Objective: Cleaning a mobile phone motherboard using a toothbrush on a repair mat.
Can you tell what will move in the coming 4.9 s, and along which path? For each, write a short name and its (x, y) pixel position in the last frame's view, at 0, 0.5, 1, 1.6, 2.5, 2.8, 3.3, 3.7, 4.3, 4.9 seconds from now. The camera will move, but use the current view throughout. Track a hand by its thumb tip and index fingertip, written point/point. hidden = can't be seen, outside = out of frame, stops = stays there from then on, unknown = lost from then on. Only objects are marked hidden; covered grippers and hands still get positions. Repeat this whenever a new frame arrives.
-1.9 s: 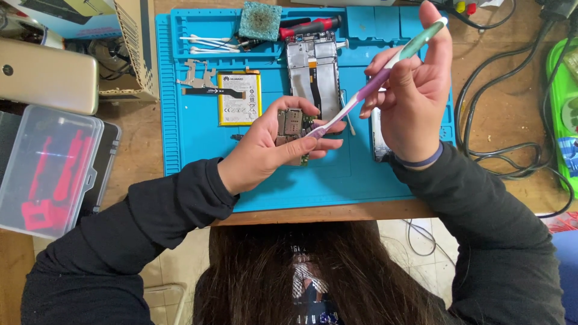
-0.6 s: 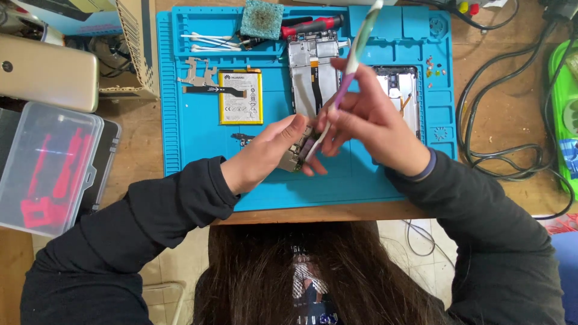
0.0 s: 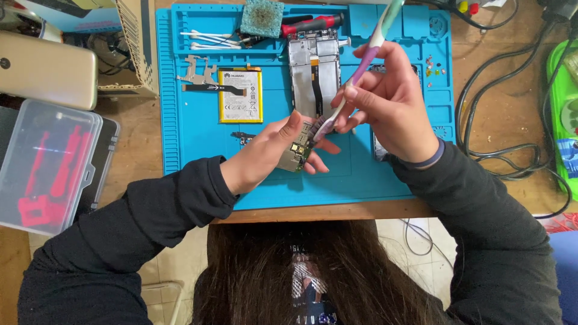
purple and green toothbrush: (363, 67) (356, 71) (359, 71) (358, 75) (355, 78) (362, 70) (369, 65) (356, 72) (374, 59) (374, 62)
left hand: (298, 116)/(334, 129) (295, 116)/(336, 131) (288, 116)/(335, 132) (288, 116)/(336, 130) (287, 117)/(338, 128) (289, 122)/(341, 129) (279, 112)/(339, 124) (283, 117)/(338, 127) (275, 109)/(336, 123) (272, 107)/(334, 118)
right hand: (348, 90)/(358, 58) (341, 97)/(352, 66) (341, 99)/(357, 69) (336, 104)/(352, 77) (337, 111)/(349, 81) (345, 99)/(355, 68) (352, 92)/(362, 59) (341, 105)/(347, 71) (354, 85)/(367, 52) (352, 92)/(365, 56)

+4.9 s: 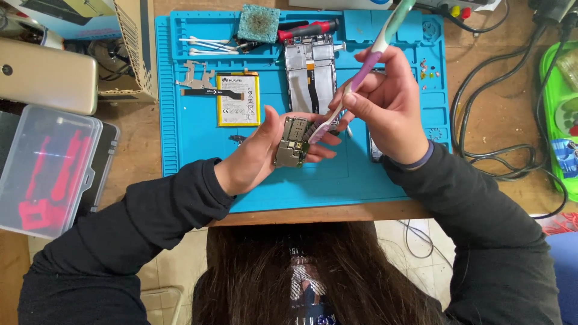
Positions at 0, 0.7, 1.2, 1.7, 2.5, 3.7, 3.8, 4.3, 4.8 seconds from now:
phone motherboard: (293, 143) (295, 148) (300, 154) (303, 159) (301, 159) (304, 162) (303, 161) (310, 154) (312, 159)
purple and green toothbrush: (368, 67) (360, 76) (375, 68) (370, 71) (355, 78) (343, 86) (359, 74) (342, 101) (334, 103)
left hand: (268, 110)/(330, 121) (270, 115)/(335, 125) (283, 131)/(340, 135) (286, 136)/(343, 139) (286, 130)/(339, 137) (270, 126)/(337, 147) (271, 125)/(342, 135) (320, 163)/(338, 135) (318, 167)/(338, 159)
right hand: (347, 96)/(359, 61) (341, 113)/(352, 75) (355, 100)/(372, 61) (351, 103)/(362, 67) (338, 113)/(347, 77) (326, 121)/(337, 88) (341, 100)/(354, 70) (322, 137)/(336, 99) (319, 158)/(326, 84)

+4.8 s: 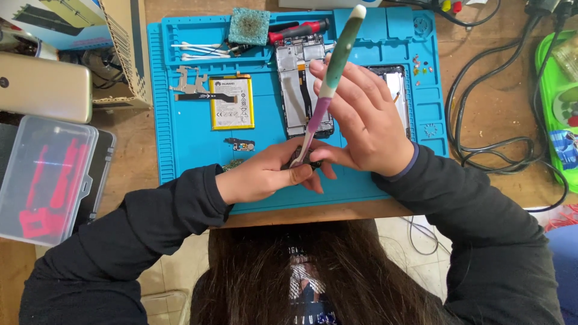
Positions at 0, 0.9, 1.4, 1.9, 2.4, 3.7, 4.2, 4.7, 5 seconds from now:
phone motherboard: (304, 160) (307, 164) (293, 155) (290, 147) (283, 142) (286, 137) (286, 139) (288, 141) (288, 143)
purple and green toothbrush: (323, 104) (338, 108) (325, 125) (344, 103) (346, 101) (348, 103) (339, 98) (338, 99) (351, 102)
left hand: (311, 169)/(332, 159) (315, 172)/(334, 163) (288, 137)/(325, 134) (282, 125)/(319, 131) (272, 109)/(312, 122) (311, 157)/(311, 130) (310, 159)/(310, 133) (312, 159)/(313, 135) (314, 163)/(315, 138)
right hand: (311, 159)/(314, 86) (346, 104)/(339, 80) (327, 119)/(333, 92) (347, 88)/(359, 69) (354, 85)/(367, 66) (360, 83)/(358, 65) (366, 72)/(387, 18) (339, 94)/(331, 79) (380, 62)/(387, 34)

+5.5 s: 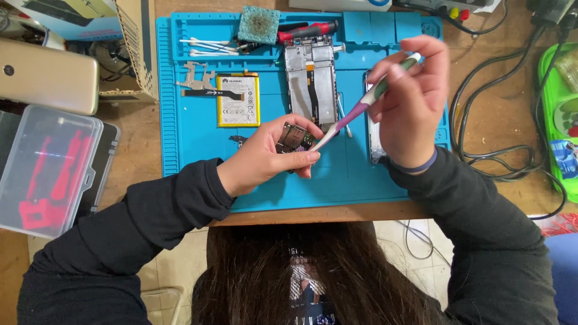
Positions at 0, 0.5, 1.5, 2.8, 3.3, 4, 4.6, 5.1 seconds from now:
purple and green toothbrush: (363, 106) (360, 97) (384, 83) (386, 89) (384, 95) (372, 113) (369, 108) (371, 103)
left hand: (318, 157)/(320, 138) (316, 146)/(318, 132) (310, 144)/(317, 130) (307, 139)/(313, 133) (310, 145)/(312, 141) (315, 149)/(307, 140) (320, 158)/(321, 147) (317, 154)/(324, 139)
right hand: (393, 68)/(404, 51) (367, 84)/(379, 41) (396, 63)/(404, 36) (389, 72)/(405, 69) (385, 79)/(403, 76) (360, 109)/(383, 101) (371, 97)/(382, 86) (378, 87)/(387, 78)

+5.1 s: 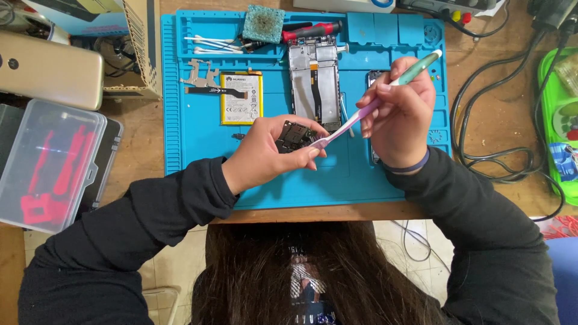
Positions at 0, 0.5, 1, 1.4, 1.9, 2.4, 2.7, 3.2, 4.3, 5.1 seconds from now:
phone motherboard: (295, 138) (287, 132) (285, 134) (292, 137) (300, 138) (304, 147) (297, 136) (285, 132) (281, 129) (280, 128)
purple and green toothbrush: (375, 103) (374, 99) (376, 120) (359, 115) (369, 103) (373, 106) (356, 102) (342, 110) (344, 103) (340, 121)
left hand: (321, 152)/(328, 138) (312, 139)/(320, 124) (317, 145)/(316, 133) (316, 148)/(318, 137) (316, 148)/(333, 127) (318, 161)/(339, 133) (312, 150)/(326, 122) (282, 101)/(315, 106) (266, 89)/(306, 90) (264, 88)/(303, 88)
right hand: (382, 87)/(391, 79) (383, 82)/(393, 80) (373, 115)/(394, 108) (354, 118)/(368, 103) (379, 87)/(383, 74) (399, 74)/(425, 18) (334, 125)/(328, 105) (344, 111)/(329, 107) (334, 105)/(321, 98) (330, 126)/(316, 130)

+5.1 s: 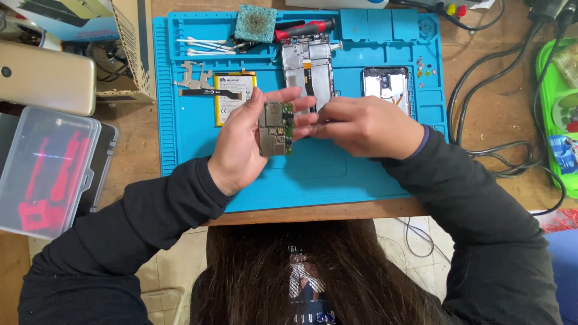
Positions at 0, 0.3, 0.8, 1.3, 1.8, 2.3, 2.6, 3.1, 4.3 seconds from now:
purple and green toothbrush: (336, 121) (336, 121) (340, 108) (347, 89) (358, 86) (350, 85) (398, 32) (377, 29) (331, 97)
left hand: (258, 89)/(298, 89) (256, 90)/(304, 94) (260, 88)/(303, 91) (257, 87)/(303, 91) (242, 84)/(302, 102) (233, 83)/(297, 101) (233, 84)/(296, 102) (236, 85)/(297, 104) (210, 80)/(295, 83)
right hand: (326, 126)/(312, 130) (328, 129)/(321, 125) (330, 115)/(322, 112) (334, 87)/(350, 85) (345, 76)/(359, 74) (343, 87)/(341, 76) (401, 33)/(400, 26) (379, 49)/(376, 12) (345, 100)/(327, 96)

